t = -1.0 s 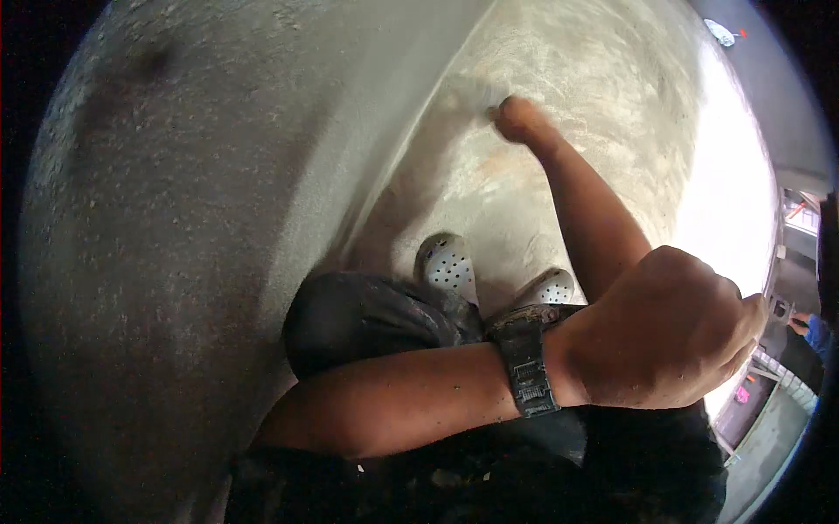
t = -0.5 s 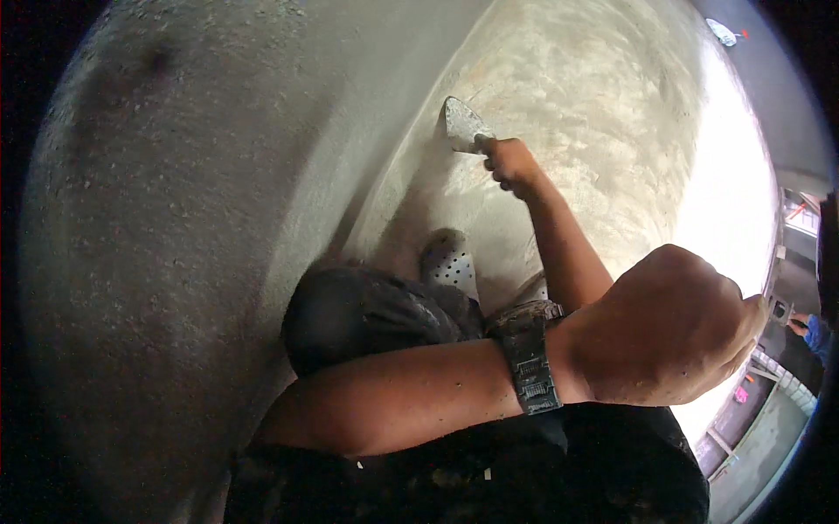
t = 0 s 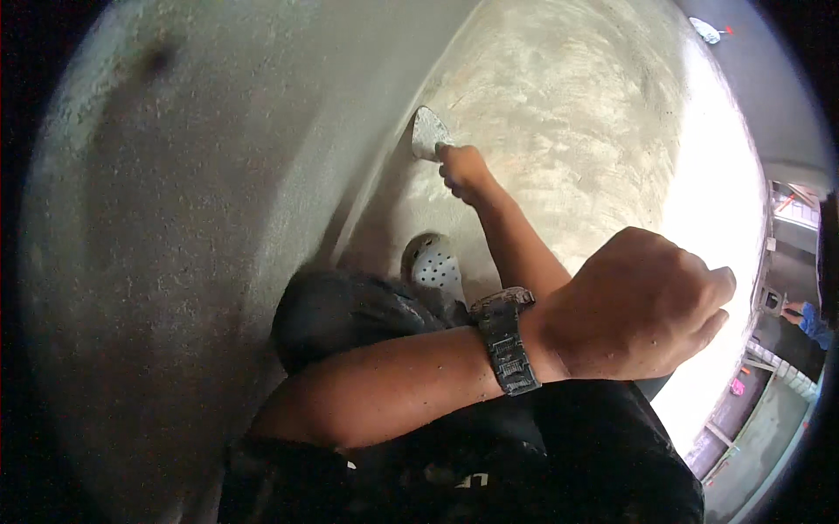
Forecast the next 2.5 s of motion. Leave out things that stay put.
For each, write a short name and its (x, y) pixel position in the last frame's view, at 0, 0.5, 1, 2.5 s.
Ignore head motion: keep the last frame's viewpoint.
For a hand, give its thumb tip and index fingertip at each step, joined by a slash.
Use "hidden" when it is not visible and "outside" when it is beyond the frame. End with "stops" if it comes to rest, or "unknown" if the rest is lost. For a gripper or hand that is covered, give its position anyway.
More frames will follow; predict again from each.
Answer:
pointed metal trowel: (431, 138) (429, 134) (417, 116) (433, 127)
left hand: (716, 322)/(702, 303) (733, 312)/(717, 292) (738, 301)/(720, 280) (741, 299)/(726, 284)
right hand: (437, 148)/(439, 164) (431, 153)/(429, 171) (433, 136)/(429, 143) (436, 142)/(447, 145)

